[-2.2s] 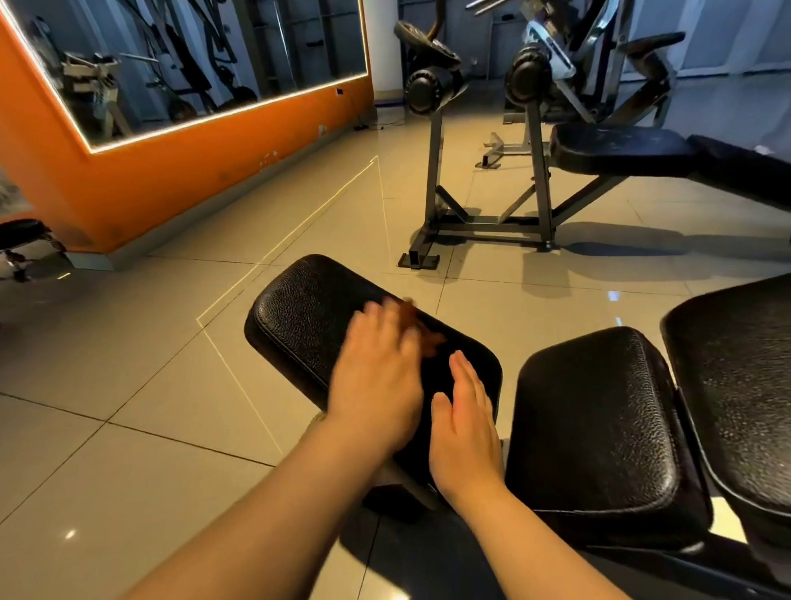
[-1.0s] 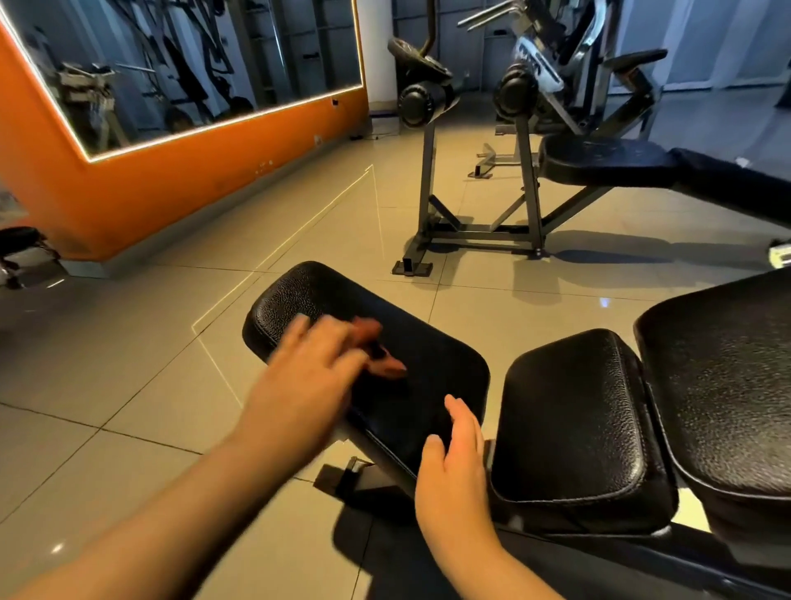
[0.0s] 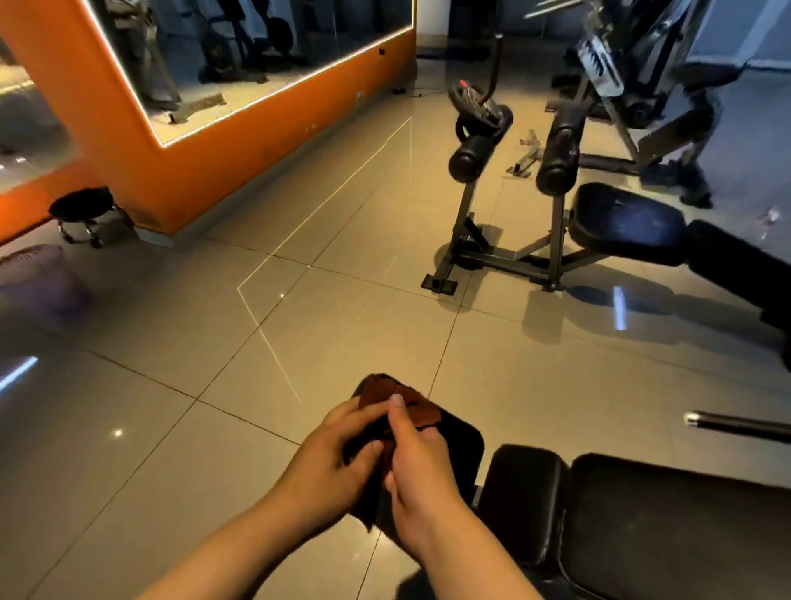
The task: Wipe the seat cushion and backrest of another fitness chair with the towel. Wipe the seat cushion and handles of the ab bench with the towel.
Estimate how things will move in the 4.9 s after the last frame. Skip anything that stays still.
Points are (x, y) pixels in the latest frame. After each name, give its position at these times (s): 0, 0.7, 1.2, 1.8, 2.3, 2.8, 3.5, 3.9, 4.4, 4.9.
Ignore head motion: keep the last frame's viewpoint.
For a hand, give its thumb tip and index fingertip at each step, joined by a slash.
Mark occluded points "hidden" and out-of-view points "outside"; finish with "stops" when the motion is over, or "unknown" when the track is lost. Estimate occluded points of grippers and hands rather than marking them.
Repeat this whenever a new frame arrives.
reddish-brown towel: (398, 406) (509, 30) outside outside outside outside outside outside outside outside
left hand: (374, 444)/(401, 400) outside outside outside outside outside outside outside outside outside
right hand: (391, 396)/(377, 400) outside outside outside outside outside outside outside outside outside

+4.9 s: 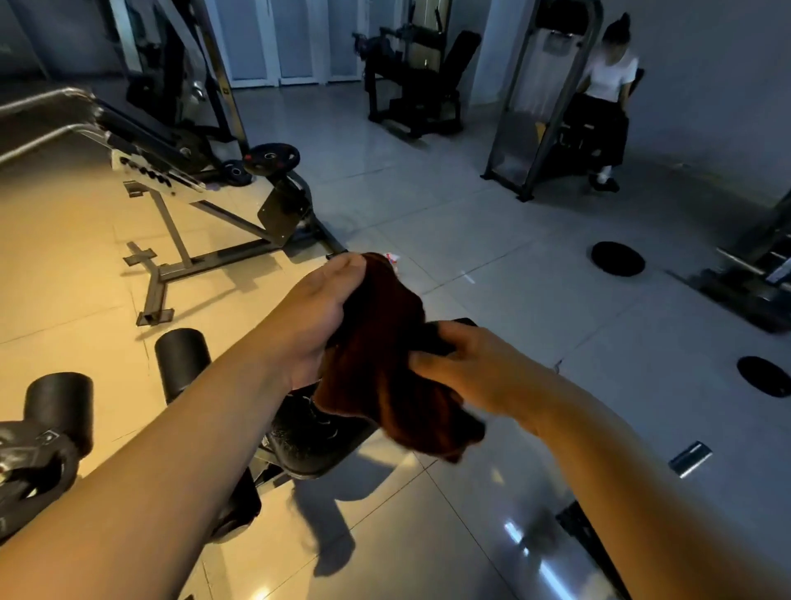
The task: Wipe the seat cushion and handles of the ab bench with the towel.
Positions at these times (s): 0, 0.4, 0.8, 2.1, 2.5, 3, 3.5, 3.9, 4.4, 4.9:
reddish-brown towel: (387, 361) (432, 289) (435, 257) (381, 219) (399, 213) (356, 241) (342, 256) (318, 269) (302, 294) (333, 335)
left hand: (367, 260)/(389, 266) (424, 273)/(412, 255) (381, 247)/(367, 247) (332, 232)/(313, 225) (374, 242)/(358, 217) (312, 261)/(308, 265) (322, 258)/(316, 245) (306, 282)/(301, 283) (315, 301)/(286, 312) (331, 351)/(329, 351)
right hand: (412, 354)/(401, 342) (443, 254)/(450, 252) (466, 204)/(462, 205) (400, 182)/(385, 181) (400, 172)/(390, 168) (336, 185)/(340, 189) (317, 241)/(311, 247) (292, 236)/(281, 253) (302, 280)/(277, 286) (320, 327)/(321, 326)

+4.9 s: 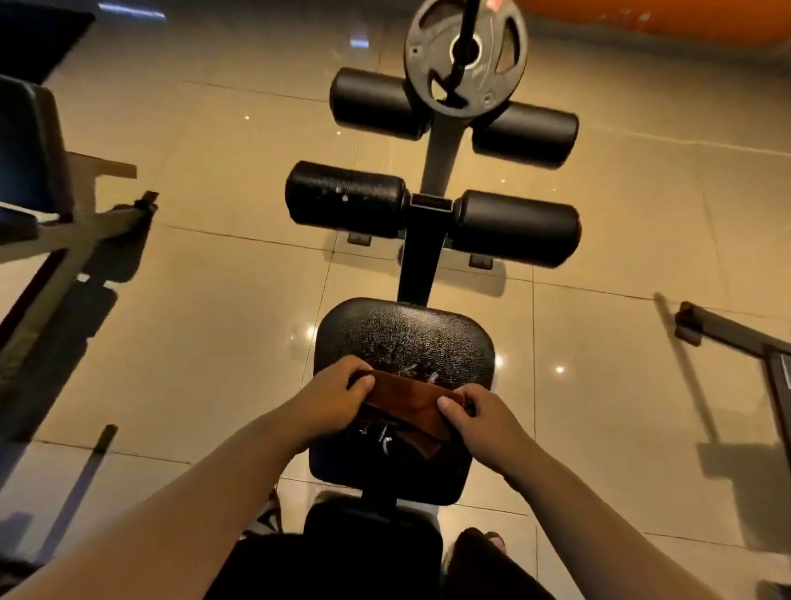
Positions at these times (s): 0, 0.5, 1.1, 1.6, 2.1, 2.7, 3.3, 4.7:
reddish-brown towel: (408, 406) (390, 384) (398, 400) (424, 399) (435, 394) (432, 359) (429, 351) (429, 338)
left hand: (372, 374)/(378, 373) (379, 382)/(376, 365) (391, 415)/(395, 396) (420, 410)/(420, 387) (430, 410)/(434, 378) (437, 374)/(439, 348) (417, 367)/(430, 341) (427, 361)/(441, 334)
right hand: (439, 396)/(446, 406) (401, 390)/(405, 366) (401, 409)/(402, 383) (441, 405)/(447, 372) (442, 401)/(448, 367) (445, 394)/(456, 364) (444, 385)/(454, 359) (441, 376)/(451, 349)

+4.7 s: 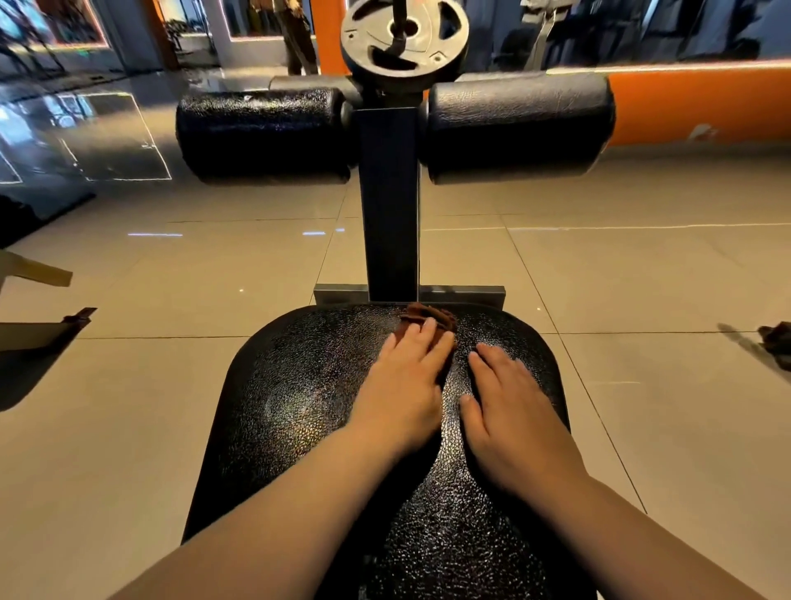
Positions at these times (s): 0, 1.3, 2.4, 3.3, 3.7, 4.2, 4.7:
reddish-brown towel: (425, 324) (416, 320) (363, 311) (404, 305) (456, 320) (426, 312) (413, 313)
left hand: (431, 370)/(444, 313) (401, 345)/(398, 298) (360, 339)/(350, 293) (383, 326)/(365, 286) (454, 355)/(441, 308) (369, 399)/(367, 342) (346, 398)/(354, 348)
right hand: (463, 384)/(470, 340) (464, 386)/(481, 340) (451, 384)/(470, 336) (453, 379)/(467, 326) (462, 376)/(474, 319) (396, 337)/(435, 304) (421, 342)/(412, 311)

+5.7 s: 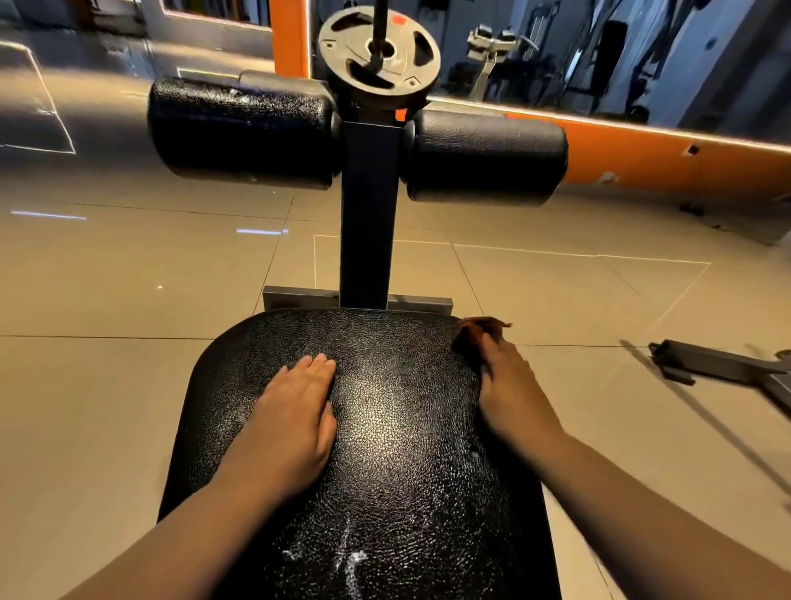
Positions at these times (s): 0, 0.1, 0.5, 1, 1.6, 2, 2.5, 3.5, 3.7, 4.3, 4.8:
reddish-brown towel: (476, 335) (455, 345) (423, 356) (410, 354) (458, 325) (373, 345) (334, 371) (296, 385) (275, 425) (254, 394) (220, 420)
left hand: (331, 404)/(334, 355) (332, 405)/(335, 356) (332, 402)/(333, 355) (332, 406)/(335, 354) (335, 406)/(335, 357) (334, 403)/(333, 362) (320, 404)/(320, 363) (248, 456)/(251, 413) (212, 462)/(235, 418) (214, 492)/(228, 442) (203, 473)/(205, 435)
right hand: (487, 364)/(477, 329) (461, 378)/(454, 338) (434, 392)/(424, 350) (435, 384)/(421, 339) (462, 353)/(458, 325) (382, 375)/(382, 329) (363, 402)/(345, 355) (307, 421)/(302, 370) (314, 453)/(291, 405) (273, 430)/(262, 373) (268, 461)/(231, 413)

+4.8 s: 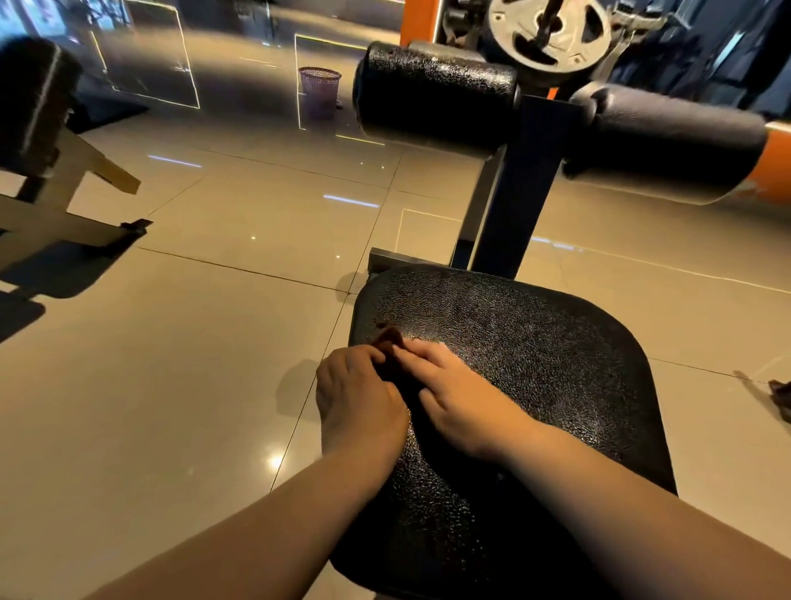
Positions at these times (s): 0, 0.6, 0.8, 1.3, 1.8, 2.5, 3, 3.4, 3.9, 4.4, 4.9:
reddish-brown towel: (388, 343) (519, 378) (485, 408) (552, 488) (531, 452) (523, 452) (473, 437) (511, 431) (550, 419) (562, 384) (585, 375)
left hand: (375, 381)/(375, 351) (441, 415)/(444, 389) (474, 424)/(461, 407) (536, 504)/(521, 440) (509, 482)/(509, 410) (496, 478)/(506, 407) (436, 464)/(448, 395) (481, 447)/(483, 383) (518, 437)/(518, 372) (565, 395)/(544, 369) (581, 405)/(574, 357)
right hand: (424, 384)/(395, 340) (538, 415)/(537, 359) (486, 460)/(484, 397) (572, 458)/(545, 409) (567, 447)/(553, 398) (559, 445)/(548, 401) (557, 451)/(547, 407) (558, 462)/(537, 412) (600, 430)/(589, 385) (606, 428)/(581, 390) (597, 397)/(587, 360)

